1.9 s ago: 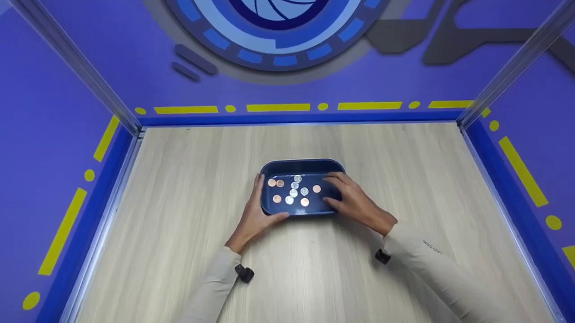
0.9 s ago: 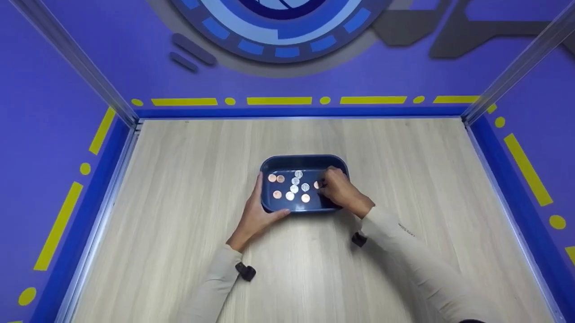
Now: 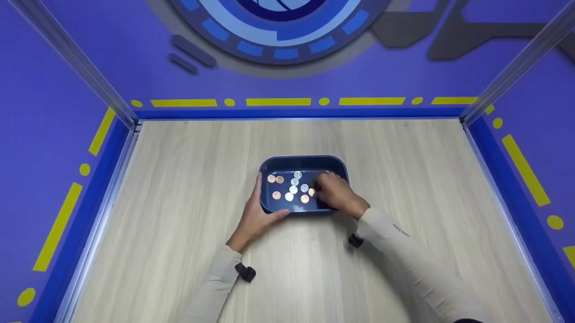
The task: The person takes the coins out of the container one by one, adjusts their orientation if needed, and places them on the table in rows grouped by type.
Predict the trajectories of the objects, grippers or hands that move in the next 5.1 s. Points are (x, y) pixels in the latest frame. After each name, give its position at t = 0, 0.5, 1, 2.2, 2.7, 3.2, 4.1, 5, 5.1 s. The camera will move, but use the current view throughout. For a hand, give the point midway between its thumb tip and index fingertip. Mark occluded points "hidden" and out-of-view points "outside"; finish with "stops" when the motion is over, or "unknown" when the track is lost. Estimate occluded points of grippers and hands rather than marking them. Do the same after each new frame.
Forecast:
copper coin: (312, 191) (323, 187) (334, 182) (355, 182) (355, 180) (355, 180) hidden (356, 180) (356, 180)
right hand: (317, 194) (318, 191) (339, 184) (360, 186) (359, 183) (359, 183) (349, 177) (321, 190) (318, 191)

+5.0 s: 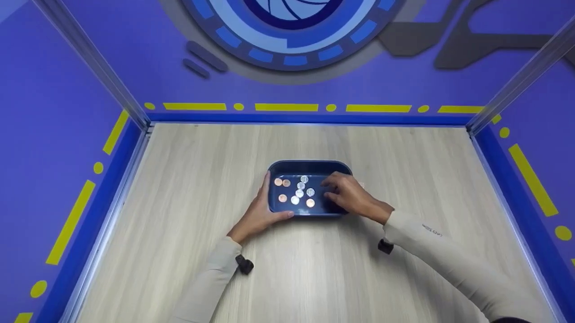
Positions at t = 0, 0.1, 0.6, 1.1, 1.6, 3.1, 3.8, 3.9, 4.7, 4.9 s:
silver coin: (310, 192) (310, 192) (310, 192) (310, 192) (312, 190) (357, 188) (363, 195) stops
right hand: (326, 194) (323, 195) (316, 197) (312, 196) (314, 197) (362, 193) (369, 199) stops

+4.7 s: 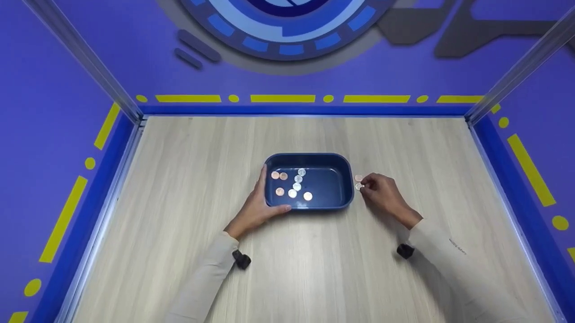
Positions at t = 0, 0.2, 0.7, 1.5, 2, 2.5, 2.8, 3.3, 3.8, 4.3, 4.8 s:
copper coin: (307, 196) (307, 196) (307, 196) (307, 196) (307, 196) (307, 196) (307, 196) (307, 196) (320, 189) (333, 181) (347, 184)
right hand: (365, 190) (365, 189) (365, 179) (338, 186) (326, 189) (317, 196) (312, 199) (311, 201) (313, 196) (336, 187) (349, 187)

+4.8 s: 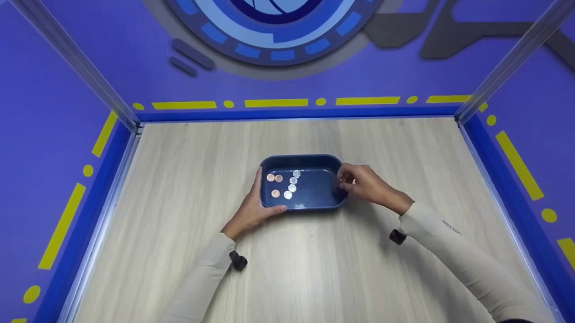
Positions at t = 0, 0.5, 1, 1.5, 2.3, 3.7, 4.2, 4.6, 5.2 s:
copper coin: (341, 183) (352, 180) (360, 179) stops
right hand: (343, 186) (355, 184) (363, 182) (364, 179) (364, 180) (315, 180) (301, 193) (296, 197) (290, 199)

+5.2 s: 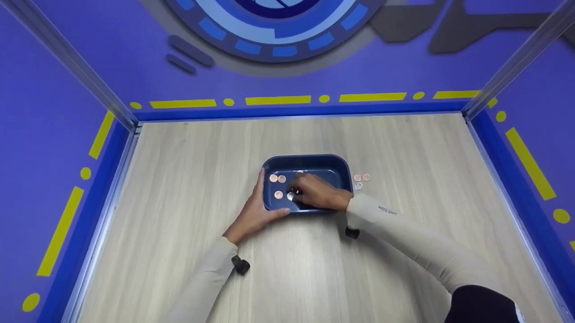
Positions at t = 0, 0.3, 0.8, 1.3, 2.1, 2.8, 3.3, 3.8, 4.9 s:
silver coin: (291, 196) (291, 196) (301, 191) (312, 185) (343, 179) (357, 180) (365, 185) stops
right hand: (294, 200) (294, 200) (297, 197) (315, 190) (344, 182) (358, 182) (368, 188) stops

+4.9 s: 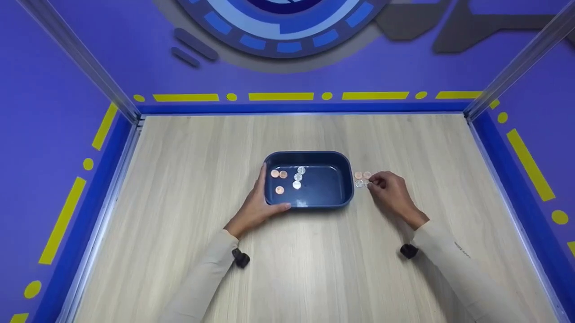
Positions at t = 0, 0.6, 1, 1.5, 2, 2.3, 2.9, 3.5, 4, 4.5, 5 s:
silver coin: (296, 185) (296, 185) (296, 185) (296, 185) (296, 185) (296, 185) (297, 185) (308, 182) (319, 179) (352, 172) (374, 179)
right hand: (372, 186) (367, 179) (350, 179) (329, 181) (313, 185) (307, 188) (300, 189) (303, 188) (323, 182) (356, 175) (377, 183)

